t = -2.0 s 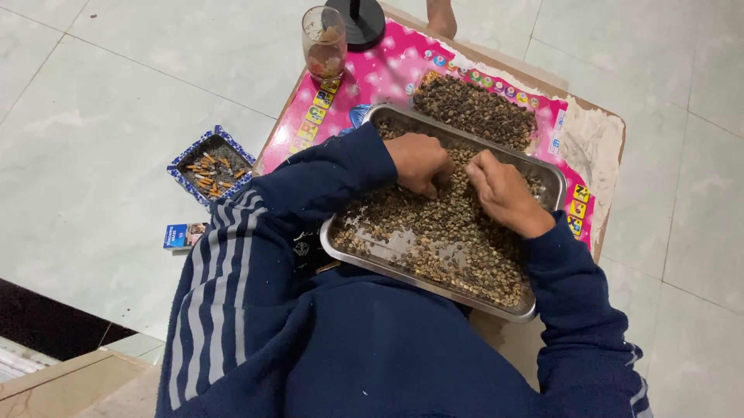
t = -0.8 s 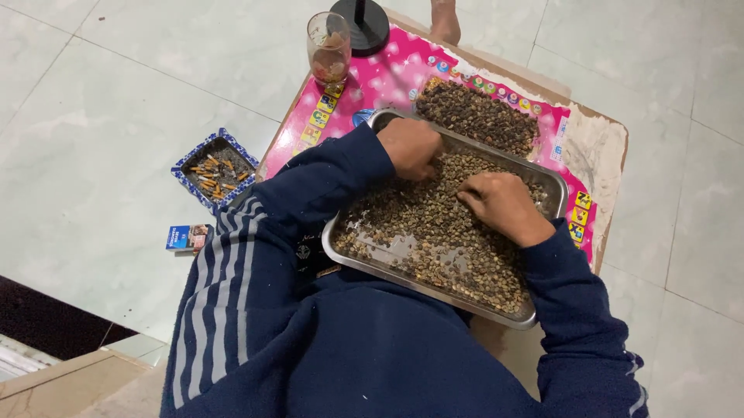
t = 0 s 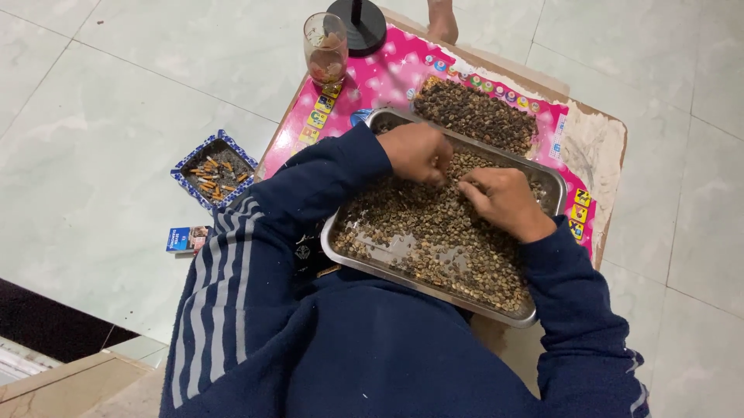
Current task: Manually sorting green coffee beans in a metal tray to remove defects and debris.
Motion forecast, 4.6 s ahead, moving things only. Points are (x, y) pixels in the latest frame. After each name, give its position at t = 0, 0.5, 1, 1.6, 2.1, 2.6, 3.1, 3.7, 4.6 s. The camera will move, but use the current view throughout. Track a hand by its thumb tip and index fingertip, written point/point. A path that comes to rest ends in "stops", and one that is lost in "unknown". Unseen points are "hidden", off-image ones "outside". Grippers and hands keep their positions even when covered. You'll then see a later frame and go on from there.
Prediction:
left hand: (440, 178)/(438, 173) (456, 167)/(446, 172) (433, 209)/(429, 204) (449, 182)/(436, 187) (444, 190)/(440, 187) (454, 181)/(446, 188) (478, 93)/(453, 108) (483, 91)/(479, 70) (453, 176)/(449, 177)
right hand: (463, 185)/(466, 186) (514, 157)/(505, 172) (456, 208)/(455, 200) (455, 208)/(461, 208) (469, 190)/(468, 182) (506, 174)/(500, 173) (499, 134)/(493, 163) (520, 100)/(517, 98) (471, 185)/(465, 182)

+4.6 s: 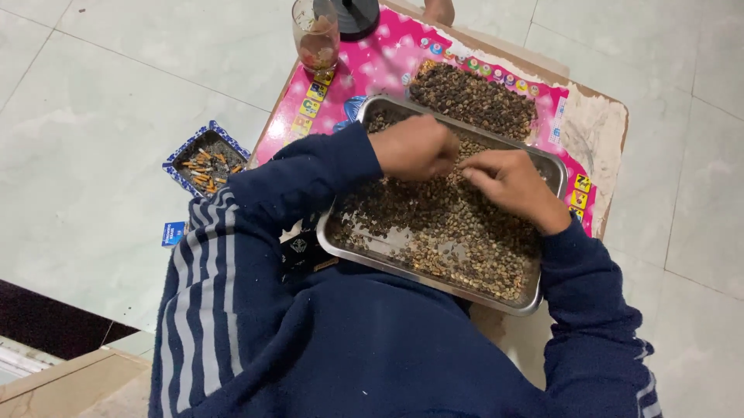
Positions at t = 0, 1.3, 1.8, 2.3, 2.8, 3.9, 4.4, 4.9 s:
left hand: (449, 165)/(445, 166) (432, 172)/(429, 171) (434, 204)/(428, 195) (453, 190)/(437, 192) (437, 183)/(436, 181) (444, 197)/(447, 196) (451, 170)/(446, 174) (401, 176)/(397, 174)
right hand: (468, 174)/(462, 171) (469, 179)/(470, 176) (465, 190)/(465, 183) (462, 194)/(464, 189) (465, 187)/(461, 182) (457, 199)/(456, 191) (470, 185)/(469, 184) (456, 199)/(455, 196)

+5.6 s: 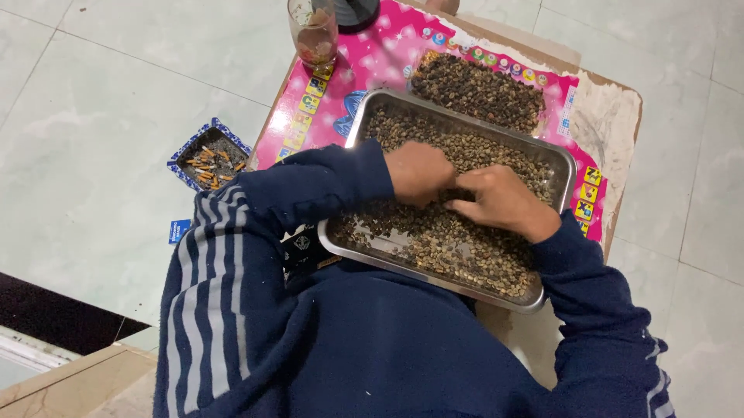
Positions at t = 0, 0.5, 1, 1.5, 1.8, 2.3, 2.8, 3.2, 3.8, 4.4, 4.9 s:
left hand: (434, 192)/(432, 186) (416, 158)/(417, 159) (426, 133)/(434, 139) (430, 158)/(417, 158) (447, 144)/(437, 144) (430, 174)/(426, 174) (431, 187)/(428, 184) (453, 153)/(443, 156) (451, 171)/(446, 175) (516, 15)/(499, 43) (426, 216)/(434, 204)
right hand: (451, 194)/(450, 190) (477, 163)/(473, 154) (470, 170)/(461, 153) (458, 173)/(459, 170) (478, 155)/(477, 163) (458, 188)/(456, 180) (458, 189)/(457, 179) (461, 179)/(464, 172) (465, 171)/(467, 177) (543, 27)/(508, 37) (466, 213)/(458, 190)

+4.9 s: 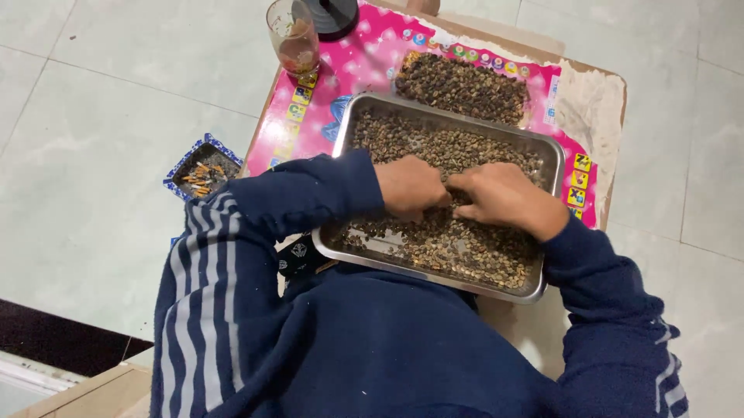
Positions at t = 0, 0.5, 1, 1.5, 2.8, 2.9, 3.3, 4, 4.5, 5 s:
left hand: (421, 214)/(428, 201) (428, 159)/(430, 158) (428, 169)/(426, 165) (436, 125)/(440, 130) (435, 175)/(440, 169) (432, 179)/(434, 172) (439, 166)/(436, 162) (437, 174)/(424, 175) (436, 164)/(439, 166) (423, 197)/(424, 190)
right hand: (461, 210)/(451, 187) (459, 171)/(463, 169) (483, 149)/(474, 145) (487, 157)/(471, 148) (468, 168)/(461, 162) (458, 183)/(454, 169) (457, 178)/(461, 171) (457, 182)/(462, 181) (490, 149)/(491, 152) (455, 206)/(451, 194)

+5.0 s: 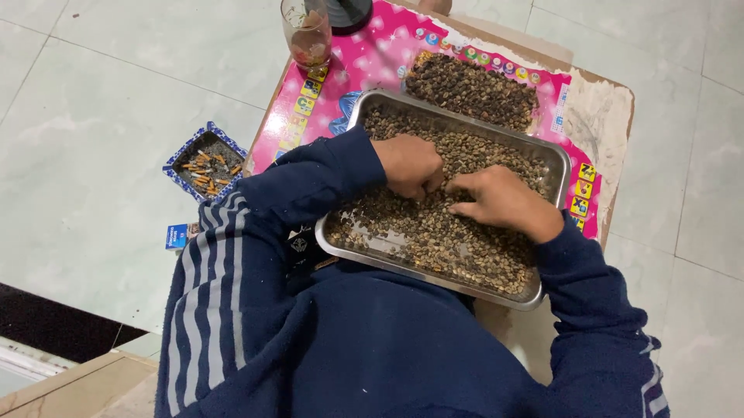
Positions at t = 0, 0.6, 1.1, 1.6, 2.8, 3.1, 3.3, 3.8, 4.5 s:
left hand: (425, 195)/(427, 189) (443, 162)/(437, 161) (507, 10)/(492, 36) (393, 204)/(394, 199) (444, 156)/(442, 155) (445, 127)/(446, 139) (443, 154)/(446, 159) (434, 173)/(423, 175) (450, 145)/(438, 150)
right hand: (457, 205)/(454, 194) (511, 150)/(504, 153) (551, 19)/(514, 44) (500, 231)/(500, 211) (476, 150)/(473, 153) (503, 134)/(492, 126) (474, 169)/(467, 163) (465, 183)/(466, 184) (496, 149)/(487, 143)

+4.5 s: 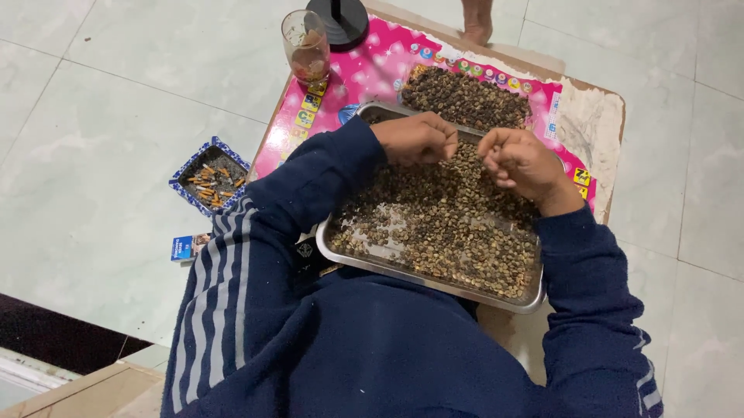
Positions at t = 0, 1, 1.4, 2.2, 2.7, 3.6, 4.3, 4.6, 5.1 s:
left hand: (447, 155)/(435, 160) (431, 175)/(421, 177) (451, 155)/(433, 162) (449, 163)/(444, 172) (426, 162)/(420, 160) (439, 142)/(448, 138) (436, 173)/(433, 174) (439, 159)/(441, 159) (432, 187)/(431, 185)
right hand: (491, 158)/(483, 152) (457, 187)/(453, 176) (465, 194)/(463, 189) (481, 158)/(479, 161) (472, 162)/(473, 173) (463, 176)/(460, 172) (463, 175)/(466, 174) (463, 171)/(470, 174) (490, 144)/(502, 163)

